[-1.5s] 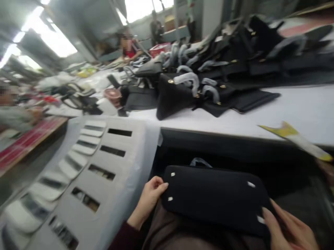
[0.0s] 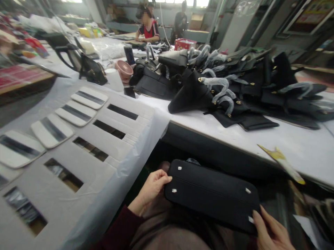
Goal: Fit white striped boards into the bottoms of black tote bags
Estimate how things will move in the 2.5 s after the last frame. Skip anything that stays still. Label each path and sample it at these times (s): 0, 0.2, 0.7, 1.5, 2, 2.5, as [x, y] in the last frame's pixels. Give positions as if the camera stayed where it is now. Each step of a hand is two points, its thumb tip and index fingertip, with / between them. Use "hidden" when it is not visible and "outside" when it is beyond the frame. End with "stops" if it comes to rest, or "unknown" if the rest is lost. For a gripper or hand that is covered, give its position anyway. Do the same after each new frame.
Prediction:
black tote bag with studded base: [211, 194] [211, 194] [205, 192] [231, 204] [215, 198] [214, 190]
left hand: [172, 177]/[166, 182] [173, 177]/[167, 182] [173, 179]/[166, 182] [202, 187]/[208, 171] [201, 186]/[201, 165] [195, 179]/[194, 160]
right hand: [257, 214]/[262, 207] [258, 212]/[263, 197] [210, 198]/[214, 171] [183, 211]/[192, 178] [234, 188]/[245, 174] [234, 191]/[245, 178]

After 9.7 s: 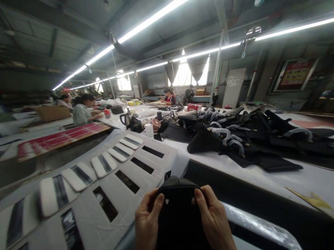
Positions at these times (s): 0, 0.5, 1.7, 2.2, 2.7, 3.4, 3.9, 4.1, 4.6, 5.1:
black tote bag with studded base: [178, 217] [180, 213] [160, 206] [174, 206] [170, 213] [171, 213] [179, 211] [181, 212] [178, 219] [178, 221]
left hand: [163, 195]/[163, 192] [165, 191]/[166, 195] [120, 183]/[115, 178] unknown

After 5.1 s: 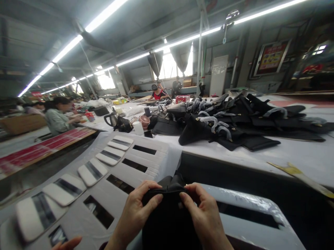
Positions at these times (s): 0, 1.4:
black tote bag with studded base: [170, 219] [164, 235]
left hand: [160, 194]/[162, 191] [162, 207]/[164, 199]
right hand: [181, 191]/[182, 193] [175, 201]/[175, 205]

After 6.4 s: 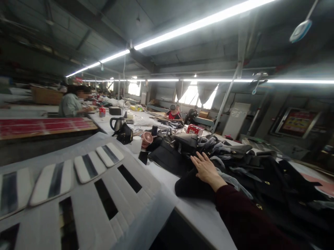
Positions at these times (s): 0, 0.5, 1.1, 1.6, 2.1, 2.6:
black tote bag with open bottom: [197, 186] [208, 204] outside hidden hidden hidden
right hand: [197, 175]/[192, 158] [217, 201]/[215, 204] unknown

